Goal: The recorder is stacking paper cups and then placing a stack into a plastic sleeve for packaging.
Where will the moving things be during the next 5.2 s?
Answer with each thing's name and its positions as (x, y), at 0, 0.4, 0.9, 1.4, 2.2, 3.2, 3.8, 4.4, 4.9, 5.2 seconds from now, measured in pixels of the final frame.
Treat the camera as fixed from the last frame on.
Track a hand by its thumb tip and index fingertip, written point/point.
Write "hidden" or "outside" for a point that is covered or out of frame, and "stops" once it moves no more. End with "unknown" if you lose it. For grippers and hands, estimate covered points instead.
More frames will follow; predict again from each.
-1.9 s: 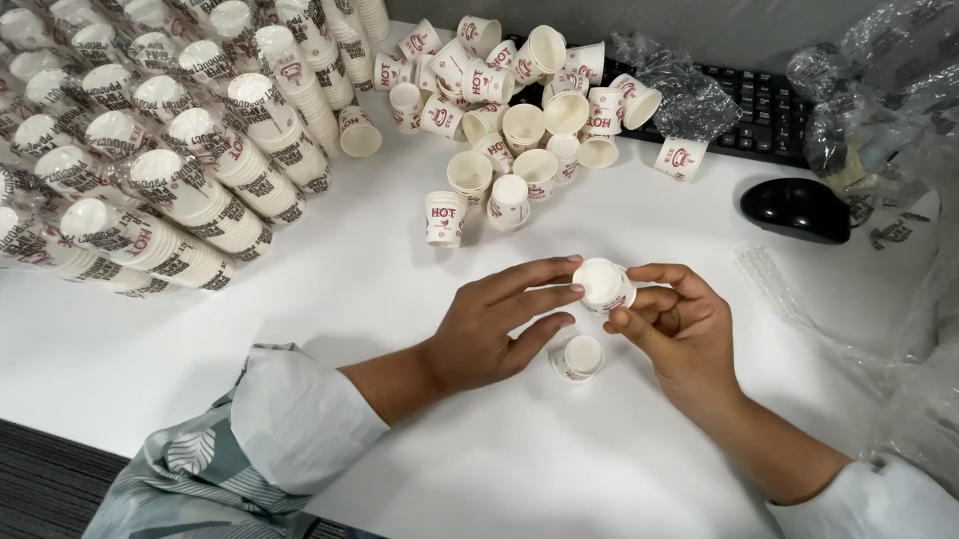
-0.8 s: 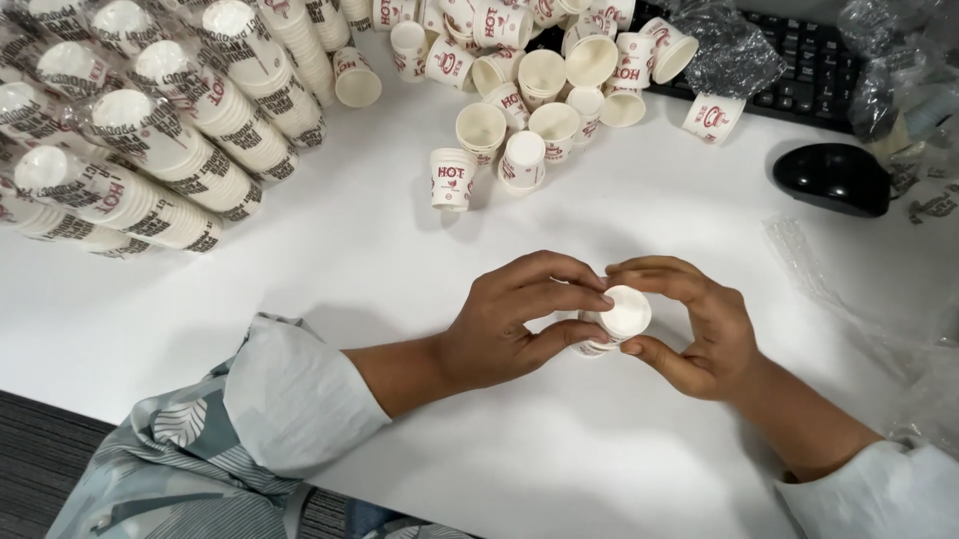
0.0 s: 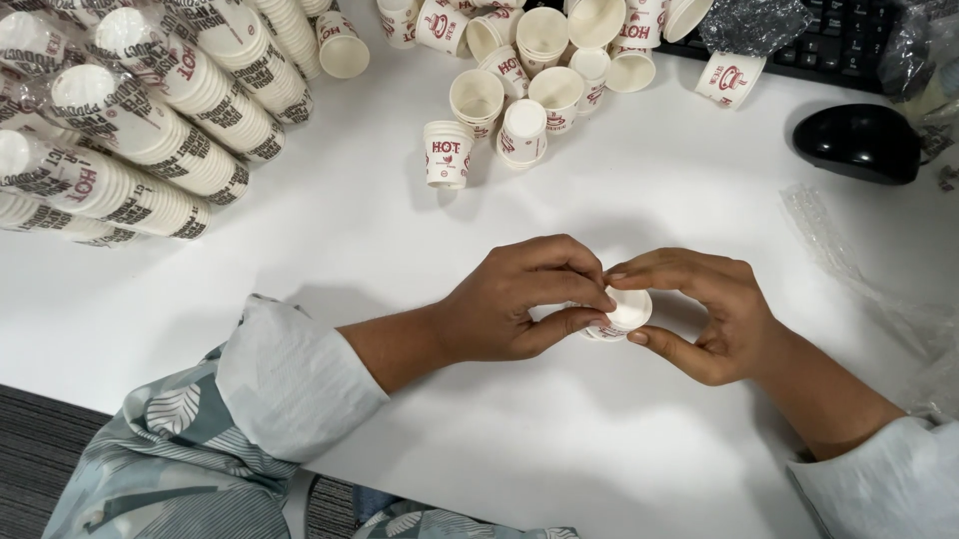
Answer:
short stack of paper cups: (521, 132) (521, 132) (521, 132) (549, 156) (597, 219) (603, 226) (570, 182) (548, 170) stops
white paper cup with red print: hidden hidden hidden hidden hidden (630, 221) (682, 193) (676, 225) (658, 242) (670, 232)
left hand: (600, 323)/(606, 307) (599, 330)/(593, 317) (579, 249)/(586, 191) (557, 229)/(561, 213) (580, 245)/(597, 195) (589, 265)/(589, 200) (562, 220)/(543, 170) (588, 255)/(583, 207) (614, 321)/(634, 272) (624, 348)/(643, 284)
right hand: (629, 330)/(621, 281) (618, 336)/(617, 306) (659, 279)/(641, 243) (648, 256)/(634, 223) (625, 267)/(616, 215) (635, 248)/(646, 189) (690, 216)/(708, 159) (707, 237)/(700, 183) (676, 264)/(692, 216) (680, 260)/(701, 202)

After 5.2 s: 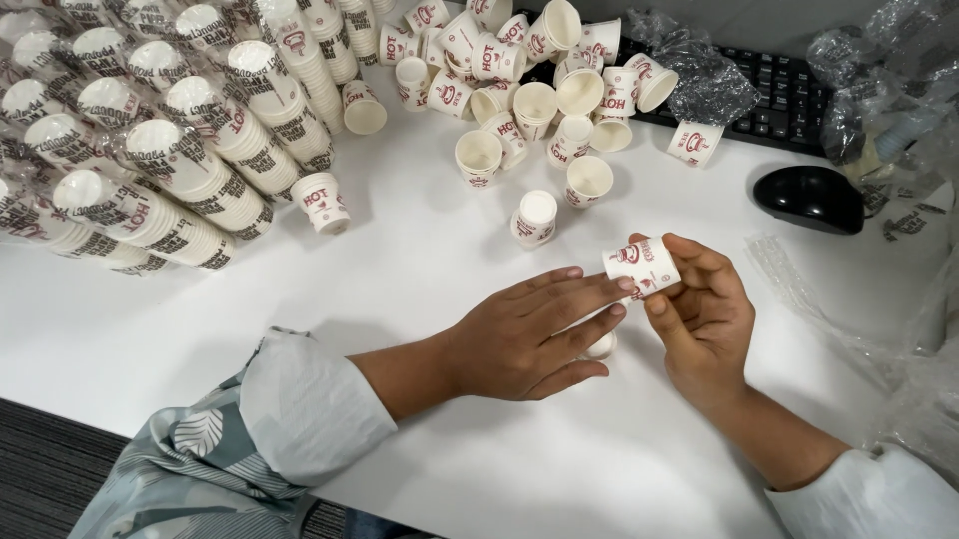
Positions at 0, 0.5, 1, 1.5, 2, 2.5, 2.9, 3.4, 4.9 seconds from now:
upside-down stack of paper cups: (599, 344) (599, 344) (599, 344) (599, 344) (583, 318) (580, 339) (579, 340) (578, 344) (573, 346)
white paper cup with red print: (641, 268) (634, 289) (615, 298) (627, 306) (663, 285) (645, 288) (618, 309) (605, 320) hidden
left hand: (604, 373)/(618, 314) (586, 341)/(592, 278) (583, 340)/(596, 311) (584, 387)/(607, 269) (578, 361)/(598, 288) (574, 379)/(605, 303) (591, 352)/(608, 280) (587, 335)/(593, 304) (555, 291)/(554, 256)
right hand: (653, 294)/(668, 243) (641, 310)/(660, 252) (640, 316)/(648, 283) (633, 332)/(649, 295) (685, 291)/(701, 260) (669, 293)/(684, 262) (638, 325)/(661, 296) (625, 342)/(639, 307) (642, 323)/(630, 319)

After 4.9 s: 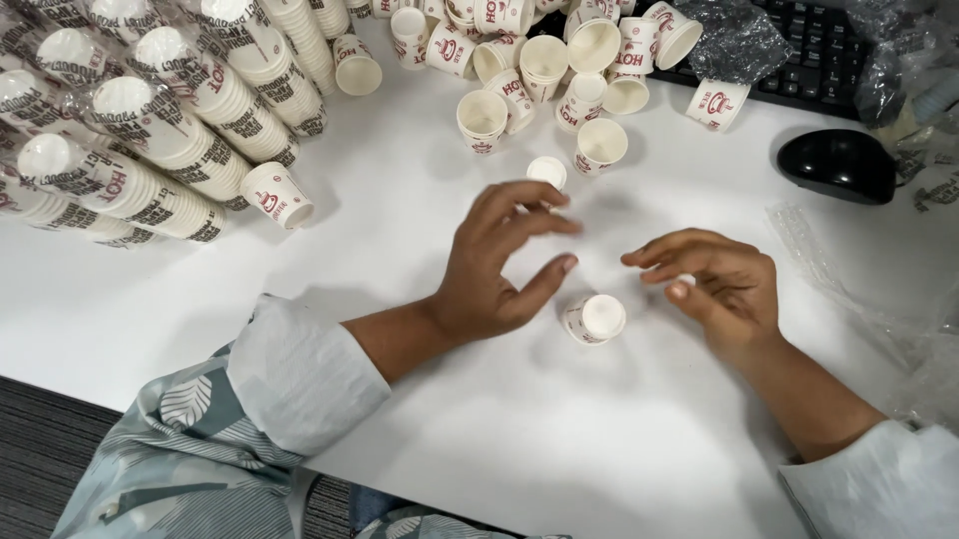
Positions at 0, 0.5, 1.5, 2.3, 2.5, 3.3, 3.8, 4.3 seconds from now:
short stack of paper cups: (545, 175) (575, 240) (542, 193) (536, 157) stops
white paper cup with red print: hidden (585, 231) (653, 206) (660, 248) (655, 253) (622, 311) (618, 304) (614, 306)
left hand: (571, 267)/(572, 229) (567, 270)/(575, 211) (535, 222)/(516, 160) (591, 298)/(606, 242) (596, 326)/(632, 265) (604, 342)/(617, 299) (601, 328)/(614, 288) (593, 328)/(601, 292)
right hand: (659, 302)/(646, 298) (621, 292)/(576, 265) (684, 287)/(663, 220) (682, 265)/(693, 233) (670, 270)/(678, 227) (635, 344)/(643, 285) (631, 334)/(645, 279) (623, 332)/(636, 282)

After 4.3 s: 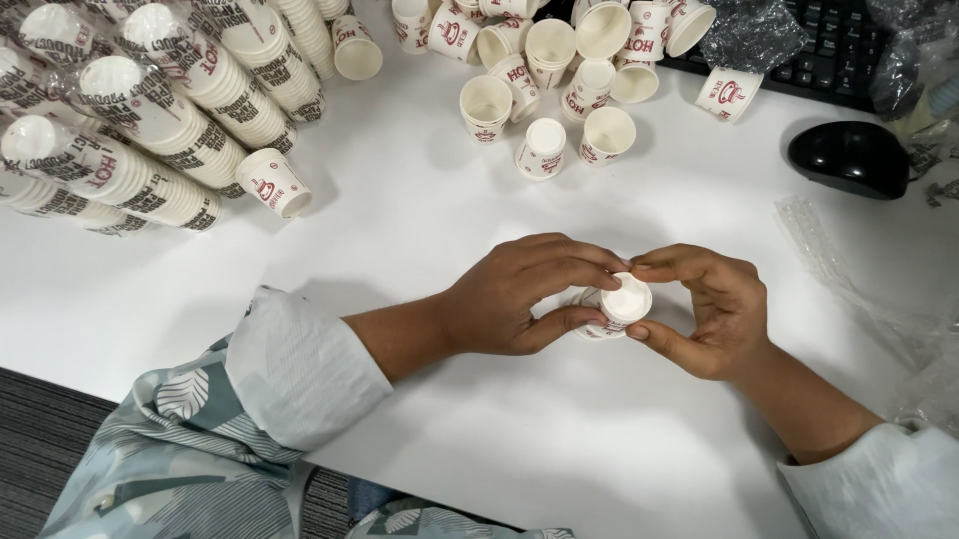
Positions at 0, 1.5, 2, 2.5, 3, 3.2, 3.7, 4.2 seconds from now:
upside-down stack of paper cups: (601, 323) (604, 312) (604, 312) (604, 312) (604, 312) (604, 312) (596, 285) (600, 292)
short stack of paper cups: (541, 148) (541, 148) (587, 232) (581, 237) (597, 225) (621, 213) (606, 215) (607, 214)
left hand: (600, 324)/(610, 287) (564, 235)/(571, 149) (572, 261)/(567, 214) (571, 275)/(585, 189) (577, 262)/(577, 183) (589, 309)/(597, 242) (607, 324)/(622, 265) (610, 329)/(630, 268)
right hand: (631, 327)/(644, 277) (631, 275)/(633, 229) (625, 288)/(590, 256) (631, 295)/(573, 260) (629, 285)/(586, 243) (631, 270)/(607, 227) (622, 284)/(598, 247) (616, 287)/(591, 249)

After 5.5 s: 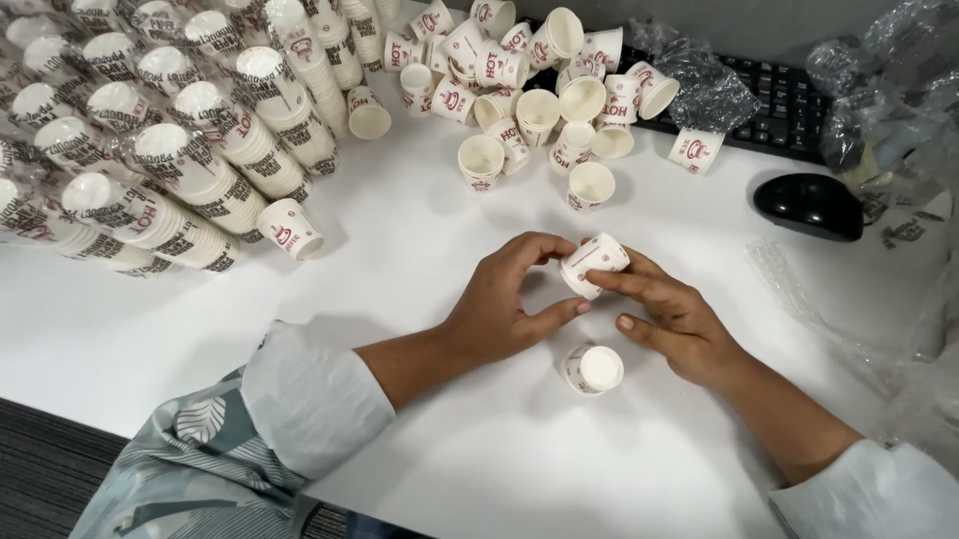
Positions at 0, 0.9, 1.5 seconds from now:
short stack of paper cups: (593, 265) (580, 256) (531, 216)
white paper cup with red print: (598, 262) (591, 254) (660, 223)
left hand: (585, 309)/(570, 247) (558, 277)/(544, 247) (512, 226)/(511, 217)
right hand: (619, 319)/(591, 277) (612, 336)/(581, 274) (642, 286)/(661, 227)

